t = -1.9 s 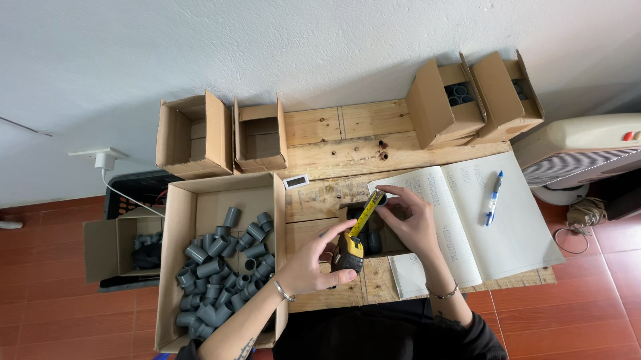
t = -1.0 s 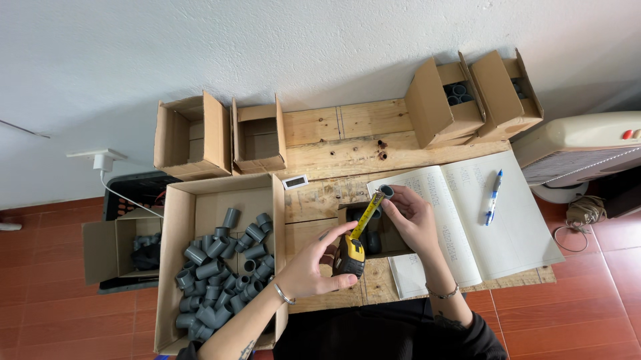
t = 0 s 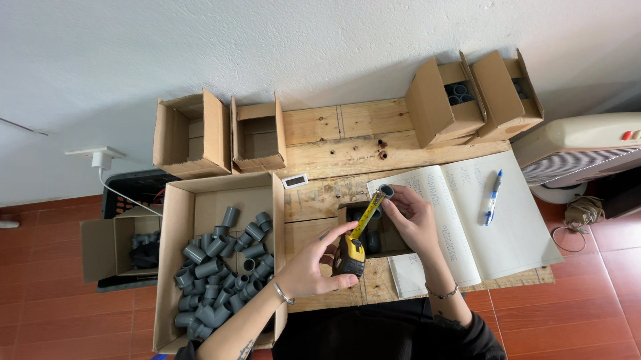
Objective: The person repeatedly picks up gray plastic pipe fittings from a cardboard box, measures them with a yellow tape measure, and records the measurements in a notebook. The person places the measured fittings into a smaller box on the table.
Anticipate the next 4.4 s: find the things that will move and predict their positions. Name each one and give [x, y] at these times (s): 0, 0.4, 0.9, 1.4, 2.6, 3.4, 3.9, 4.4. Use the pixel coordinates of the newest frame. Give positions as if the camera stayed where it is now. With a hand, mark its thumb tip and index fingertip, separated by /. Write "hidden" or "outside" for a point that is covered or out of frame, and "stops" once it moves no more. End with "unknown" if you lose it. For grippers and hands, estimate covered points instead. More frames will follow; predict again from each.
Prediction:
gray plastic elbow pipe fitting: [385, 194] [388, 194] [388, 194] [388, 195] [382, 195] [371, 202] stops
right hand: [384, 201]/[382, 192] [393, 193]/[388, 189] [394, 192]/[388, 190] [394, 193]/[389, 189] [385, 199]/[382, 178] [383, 202]/[374, 182] stops

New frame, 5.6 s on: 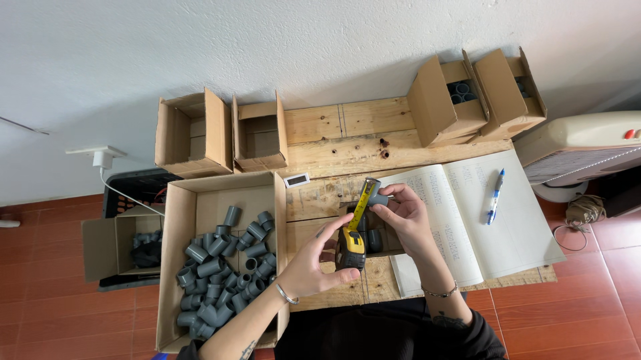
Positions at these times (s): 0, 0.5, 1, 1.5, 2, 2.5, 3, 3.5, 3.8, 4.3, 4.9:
left hand: [358, 273]/[353, 215] [358, 272]/[353, 215] [358, 274]/[353, 215] [358, 276]/[356, 218] [359, 283]/[362, 226] stops
right hand: [376, 207]/[383, 194] [376, 207]/[384, 195] [376, 207]/[382, 195] [393, 196]/[380, 189] [397, 191]/[375, 183] [396, 192]/[375, 182] [396, 192]/[375, 182] [397, 192]/[376, 182] [397, 192]/[382, 187] [387, 202]/[378, 188] [390, 199]/[380, 191]

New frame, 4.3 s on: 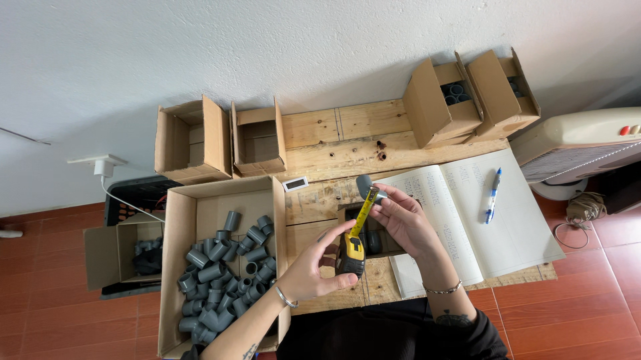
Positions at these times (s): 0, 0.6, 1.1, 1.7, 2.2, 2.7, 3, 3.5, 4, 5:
yellow and black tape measure: [352, 255] [352, 257] [352, 257] [353, 257] [353, 257] [341, 243] [323, 235] [320, 243] [310, 239] [310, 239]
gray plastic elbow pipe fitting: [368, 188] [368, 192] [369, 192] [368, 191] [368, 191] [376, 189] [387, 194] [379, 214] [372, 213] [368, 220]
left hand: [356, 278]/[356, 222] [357, 279]/[358, 225] [357, 279]/[357, 225] [357, 278]/[358, 224] [357, 278]/[358, 224] [348, 269]/[342, 217] [335, 249]/[329, 216] [328, 257]/[324, 225] [348, 253]/[352, 231] [350, 255]/[348, 234]
right hand: [384, 203]/[375, 189] [387, 200]/[376, 192] [386, 201]/[376, 191] [386, 201]/[376, 191] [385, 201]/[376, 191] [390, 198]/[388, 193] [403, 199]/[386, 179] [379, 226]/[378, 208] [371, 221]/[385, 228] [496, 192]/[488, 177]

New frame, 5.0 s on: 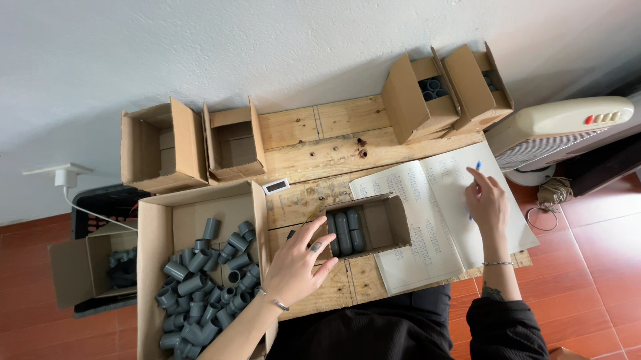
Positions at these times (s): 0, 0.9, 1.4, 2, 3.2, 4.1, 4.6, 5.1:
blue and white pen: [475, 187] [498, 185] [501, 184] [461, 189] [471, 190] stops
gray plastic elbow pipe fitting: hidden hidden hidden hidden hidden hidden [184, 312] [324, 229]
left hand: [336, 258]/[332, 236] [335, 260]/[332, 239] [335, 260]/[332, 239] [336, 260]/[333, 239] [227, 244]/[229, 230] [195, 300]/[191, 300] [191, 309]/[186, 317] [320, 240]/[319, 242]
right hand: [475, 185]/[467, 170] [480, 178]/[477, 180] [484, 179]/[481, 178] [478, 186]/[462, 173] [422, 190]/[407, 189] [390, 206]/[376, 209] [384, 199]/[371, 203] [327, 243]/[316, 216]

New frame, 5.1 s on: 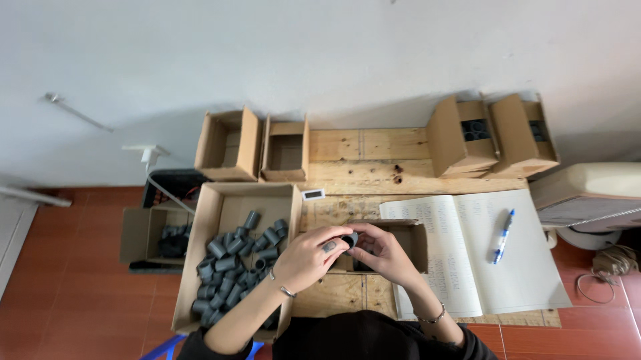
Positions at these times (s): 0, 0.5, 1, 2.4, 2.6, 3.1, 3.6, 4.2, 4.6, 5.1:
yellow and black tape measure: [325, 257] [329, 257] [334, 232] [357, 253] stops
gray plastic elbow pipe fitting: [349, 239] [395, 214] [388, 214] [390, 212] [390, 213] [391, 213] [396, 208] stops
left hand: [344, 247]/[342, 249] [340, 272]/[329, 238] [347, 243]/[339, 216] [362, 272]/[366, 236] stops
right hand: [350, 252]/[344, 226] [393, 219]/[388, 203] [383, 221]/[388, 204] [385, 219]/[390, 203] [385, 219]/[391, 203] [385, 219]/[391, 202] [389, 215]/[392, 203] stops

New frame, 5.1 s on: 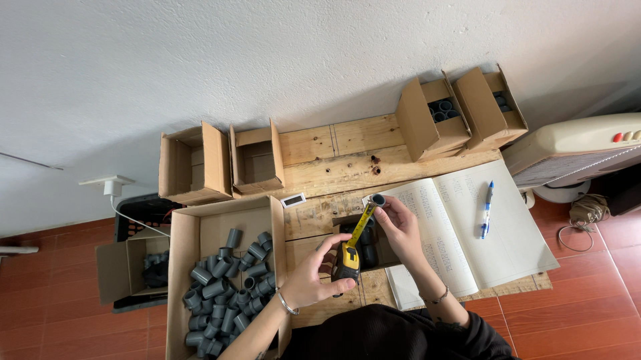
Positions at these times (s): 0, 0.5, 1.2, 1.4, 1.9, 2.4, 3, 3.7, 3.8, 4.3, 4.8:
gray plastic elbow pipe fitting: [377, 202] [379, 207] [383, 207] [383, 207] [383, 208] [383, 208] [376, 214] [367, 216] stops
right hand: [375, 209]/[373, 200] [383, 207]/[375, 203] [389, 204]/[380, 207] [388, 203]/[379, 207] [389, 204]/[380, 207] [389, 204]/[380, 207] [372, 218]/[371, 202] [382, 213]/[371, 200] stops

